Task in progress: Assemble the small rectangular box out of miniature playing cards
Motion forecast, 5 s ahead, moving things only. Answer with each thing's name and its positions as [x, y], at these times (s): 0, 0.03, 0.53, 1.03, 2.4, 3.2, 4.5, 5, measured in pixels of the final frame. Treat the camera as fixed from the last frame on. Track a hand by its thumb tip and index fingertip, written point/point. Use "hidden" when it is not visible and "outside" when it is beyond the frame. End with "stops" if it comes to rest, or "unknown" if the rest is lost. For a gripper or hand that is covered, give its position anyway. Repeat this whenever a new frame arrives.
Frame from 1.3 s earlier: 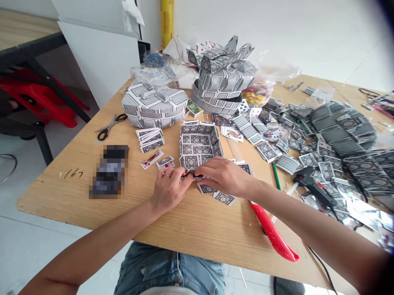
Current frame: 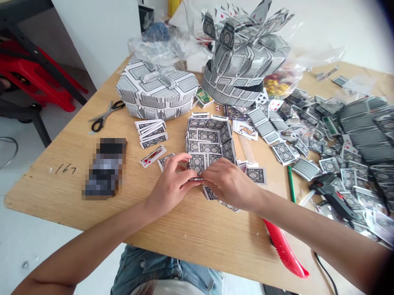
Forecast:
small rectangular playing-card box: [209, 145] [209, 146] [212, 146] [211, 146] [221, 156] [219, 152] [218, 149] [217, 148]
left hand: [196, 180]/[194, 178] [197, 179]/[193, 179] [195, 178]/[189, 183] [196, 179]/[190, 182] [198, 180]/[210, 163] [221, 188]/[215, 184] [224, 183]/[218, 186] [225, 182]/[216, 186]

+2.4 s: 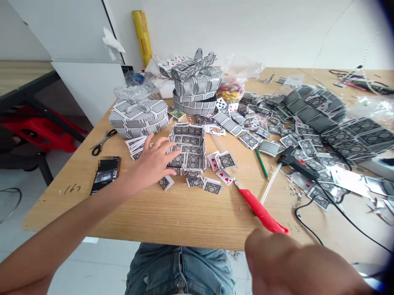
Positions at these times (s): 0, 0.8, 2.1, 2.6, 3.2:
left hand: [175, 170]/[181, 155] [194, 172]/[191, 172] [196, 168]/[193, 172] [196, 168]/[192, 173] [191, 170]/[191, 175]

